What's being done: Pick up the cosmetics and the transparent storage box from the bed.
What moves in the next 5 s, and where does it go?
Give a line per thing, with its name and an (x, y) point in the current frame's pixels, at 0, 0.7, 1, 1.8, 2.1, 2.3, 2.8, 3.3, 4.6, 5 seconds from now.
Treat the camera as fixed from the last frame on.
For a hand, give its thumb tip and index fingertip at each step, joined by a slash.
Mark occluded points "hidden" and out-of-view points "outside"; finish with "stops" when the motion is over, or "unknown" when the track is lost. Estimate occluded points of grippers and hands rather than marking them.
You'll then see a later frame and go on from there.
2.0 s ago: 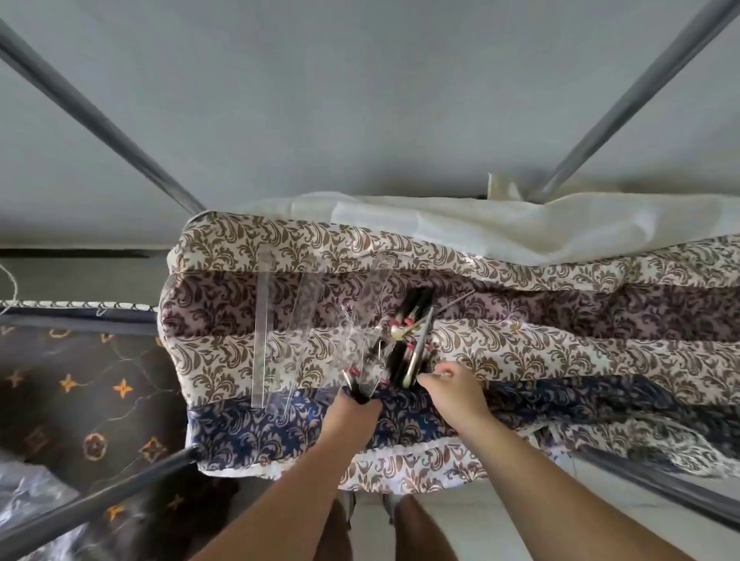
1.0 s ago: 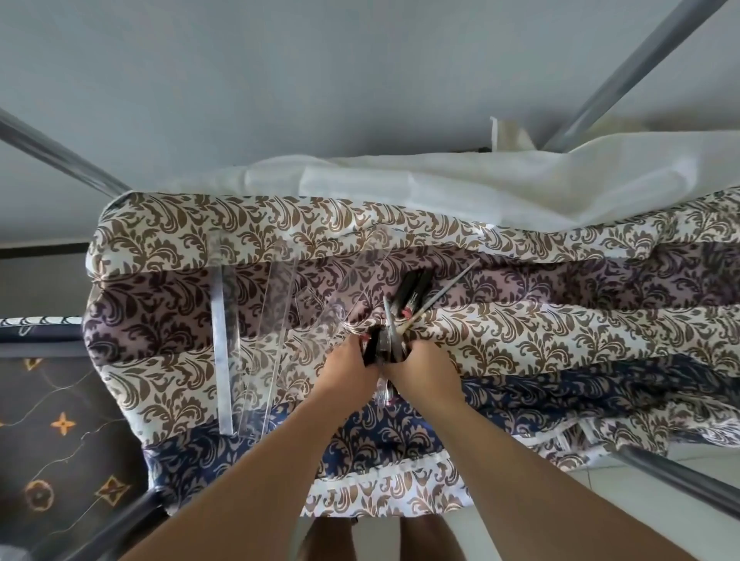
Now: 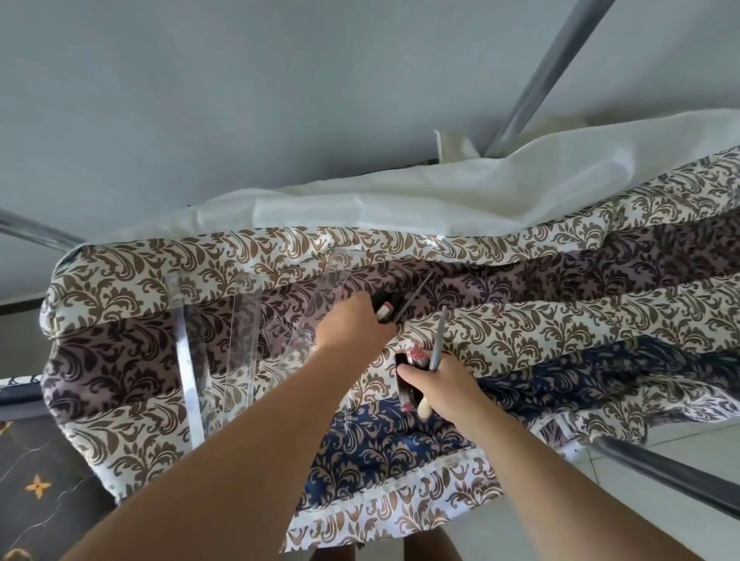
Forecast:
bunch of black lipsticks: (384, 307) (385, 336) (391, 344) (370, 388) (354, 500) outside hidden hidden hidden hidden
bunch of makeup brushes and lipsticks: (419, 372) (412, 376) (424, 375) (428, 399) (444, 505) outside hidden hidden hidden hidden
left hand: (388, 322)/(369, 312) (378, 350)/(368, 330) (389, 361)/(376, 327) (400, 423)/(393, 417) (410, 559)/(399, 548) outside unknown
right hand: (400, 368)/(430, 380) (394, 370)/(427, 387) (407, 366)/(436, 376) (390, 394)/(395, 421) (393, 506)/(402, 520) outside unknown

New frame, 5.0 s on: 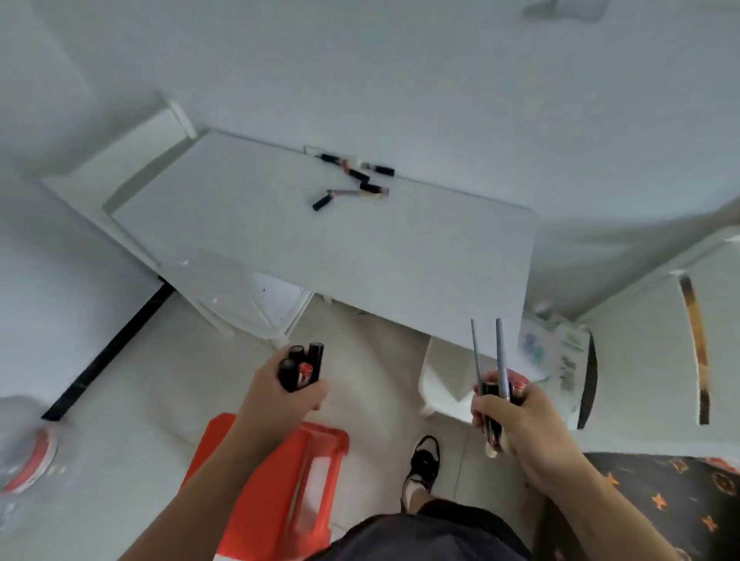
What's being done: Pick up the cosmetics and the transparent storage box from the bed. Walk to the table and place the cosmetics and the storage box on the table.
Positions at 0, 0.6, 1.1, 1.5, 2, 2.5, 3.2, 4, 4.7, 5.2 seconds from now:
bunch of black lipsticks: (301, 367) (325, 208) (323, 172) (335, 181) (335, 176) (336, 172) (332, 141) hidden hidden hidden
bunch of makeup brushes and lipsticks: (497, 399) (454, 227) (390, 194) (376, 205) (370, 206) (369, 198) (380, 202) (380, 202) hidden hidden
left hand: (323, 387)/(311, 378) (335, 223)/(328, 213) (323, 181)/(319, 173) (334, 186)/(335, 174) (335, 175)/(336, 170) (328, 164)/(331, 162) (335, 171)/(343, 166) (506, 372)/(521, 380) outside outside
right hand: (471, 404)/(475, 396) (442, 232)/(442, 229) (388, 196)/(388, 191) (370, 203)/(373, 196) (357, 203)/(372, 186) (359, 189)/(372, 180) (414, 174)/(412, 172) outside outside outside

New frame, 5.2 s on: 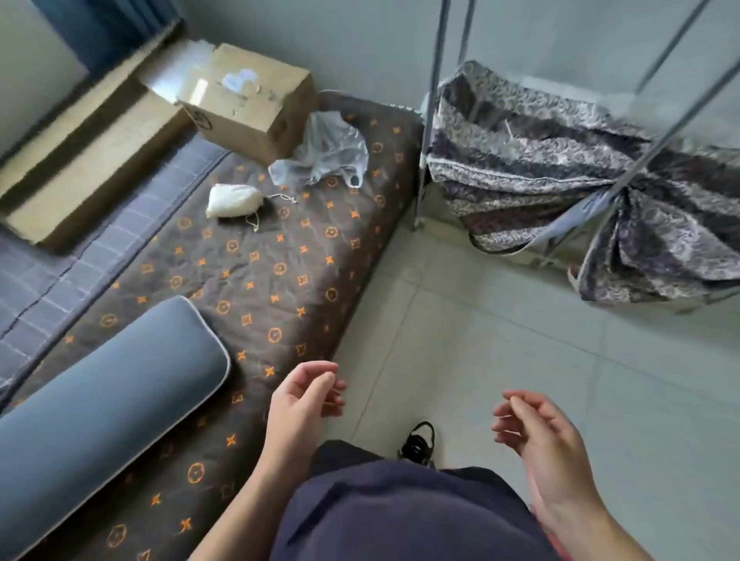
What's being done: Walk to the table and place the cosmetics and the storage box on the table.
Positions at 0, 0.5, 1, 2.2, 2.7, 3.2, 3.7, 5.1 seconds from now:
long clear plastic tray: hidden hidden (494, 28) (488, 85) (498, 96) (522, 52) outside (686, 342)
long clear plastic tray: hidden hidden (492, 114) (492, 114) (495, 121) (512, 94) (526, 43) (577, 356)
long clear plastic tray: hidden hidden hidden (524, 131) (514, 129) (559, 117) (619, 61) outside
clear plastic side panel: hidden hidden hidden (508, 129) (501, 135) (532, 120) (577, 71) (508, 513)
clear plastic side panel: hidden hidden hidden (506, 125) (501, 133) (530, 116) (576, 64) (526, 516)
left hand: (327, 379)/(338, 375) (382, 259)/(392, 258) (411, 148)/(418, 146) (482, 125)/(462, 126) (490, 137)/(482, 135) (503, 109)/(499, 107) (516, 58)/(511, 56) (570, 352)/(602, 361)
right hand: (513, 404)/(502, 404) (560, 310)/(553, 309) (558, 193)/(552, 193) (515, 135)/(521, 145) (499, 122)/(500, 138) (535, 120)/(536, 127) (583, 65)/(581, 82) (487, 510)/(485, 509)

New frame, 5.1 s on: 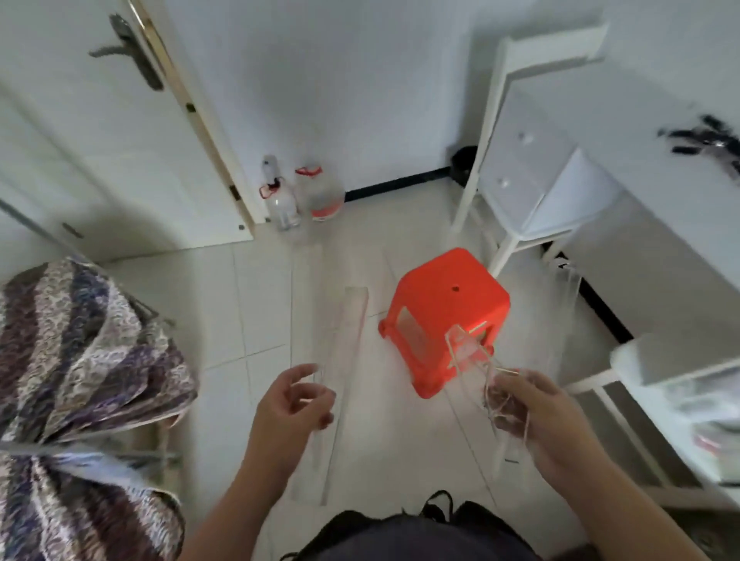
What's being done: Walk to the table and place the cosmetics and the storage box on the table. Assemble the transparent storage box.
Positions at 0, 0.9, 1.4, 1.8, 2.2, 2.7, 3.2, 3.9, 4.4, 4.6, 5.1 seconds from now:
long clear plastic tray: (306, 345) (563, 165) (653, 117) (697, 88) (712, 85) (677, 112) (676, 114) (642, 105) (633, 115) stops
long clear plastic tray: (332, 393) (553, 202) (645, 153) (682, 124) (696, 114) (662, 127) (662, 128) (652, 133) stops
long clear plastic tray: (541, 376) outside outside outside outside outside (737, 171) (721, 169) (722, 162) (723, 162) (734, 157)
clear plastic side panel: (480, 370) (704, 248) outside outside outside (725, 169) (724, 163) (700, 163) (706, 166) stops
clear plastic side panel: (473, 361) (682, 269) (730, 224) outside outside (701, 198) (695, 196) (709, 186) (705, 193) stops
black lipstick with pink end: (679, 134) (679, 134) (679, 134) (679, 134) (679, 134) (679, 134) (679, 134) (679, 134) (679, 134) (679, 134) (655, 105)
left hand: (328, 398)/(321, 374) (550, 207)/(552, 190) (644, 155)/(638, 139) (686, 125)/(670, 113) (702, 112)/(682, 108) (656, 131)/(665, 118) (658, 132)/(666, 119) (635, 115)/(636, 108) (628, 126)/(629, 118) (643, 114)/(637, 106) (649, 100)/(645, 107)
right hand: (490, 382)/(492, 384) (708, 263)/(692, 278) outside outside outside (714, 176)/(718, 179) (721, 172)/outside (715, 169)/(731, 175) (709, 166)/(727, 171) (713, 168)/(733, 171) (728, 159)/(737, 169)

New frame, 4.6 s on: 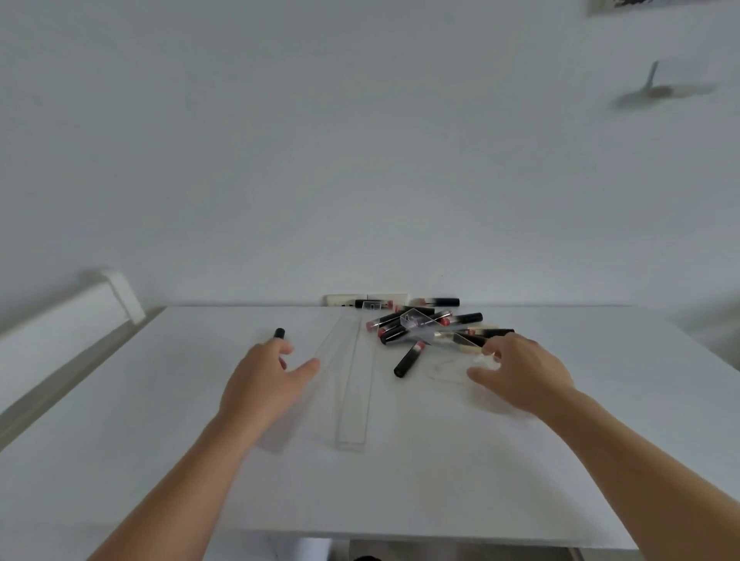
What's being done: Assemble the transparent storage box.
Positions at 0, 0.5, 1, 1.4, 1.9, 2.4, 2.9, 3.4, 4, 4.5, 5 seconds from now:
long clear plastic tray: (462, 347) (467, 336) (470, 334) (477, 336) (508, 326) (515, 327) (510, 328) (507, 330) (510, 326) (473, 305) (457, 324)
clear plastic side panel: (480, 382) (480, 382) (480, 382) (480, 382) (480, 382) (480, 382) (461, 359) (482, 413) (492, 416) stops
clear plastic side panel: (457, 371) (457, 371) (457, 371) (457, 371) (457, 371) (457, 371) (457, 371) (457, 371) (473, 380) (397, 325) (383, 320)
black lipstick with pink end: (279, 337) (310, 322) (333, 326) (333, 329) (328, 334) stops
left hand: (314, 359)/(289, 350) (292, 330)/(295, 338) (312, 334)/(314, 347) (315, 335)/(315, 349) (473, 370)/(467, 347) (512, 412)/(503, 356) (449, 333)/(454, 362) (478, 385)/(462, 392) (504, 393)/(485, 353) (420, 298)/(423, 311) (389, 281)/(399, 308)
right hand: (470, 364)/(480, 348) (470, 343)/(485, 345) (479, 347)/(494, 349) (485, 348)/(498, 348) (509, 338)/(518, 329) (518, 339)/(525, 330) (518, 340)/(522, 331) (513, 342)/(521, 333) (517, 340)/(523, 331) (506, 345)/(502, 319) (498, 363)/(487, 329)

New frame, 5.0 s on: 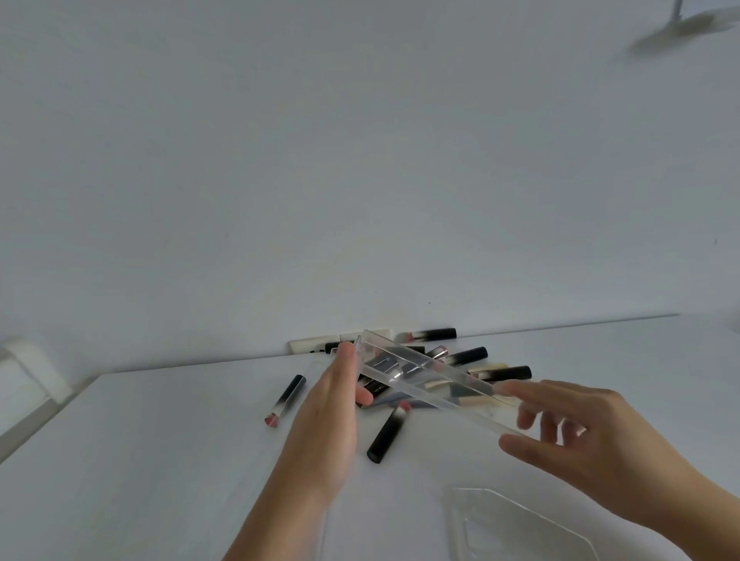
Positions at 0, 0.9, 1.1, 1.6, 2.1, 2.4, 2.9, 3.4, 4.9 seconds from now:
long clear plastic tray: (445, 391) (438, 393) (437, 337) (418, 303) (426, 309) (436, 324) (468, 360) (470, 367) (467, 368)
clear plastic side panel: (515, 529) (515, 529) (515, 529) (500, 513) (531, 462) (607, 392) (615, 404) (622, 413) (622, 411)
clear plastic side panel: (354, 376) (349, 382) (319, 378) (325, 385) (327, 390) (329, 387) (338, 388) stops
left hand: (337, 339)/(368, 365) (355, 358)/(372, 367) (299, 347)/(322, 356) (292, 355)/(320, 358) (297, 351)/(325, 357) (302, 350)/(329, 357) (327, 359)/(352, 366) (328, 367)/(349, 373) (331, 366)/(352, 375)
right hand: (513, 456)/(491, 393) (507, 443)/(487, 377) (491, 451)/(499, 405) (472, 553)/(470, 479) (502, 459)/(529, 447) (576, 363)/(555, 348) (644, 324)/(559, 367) (637, 320)/(567, 361) (612, 333)/(571, 350)

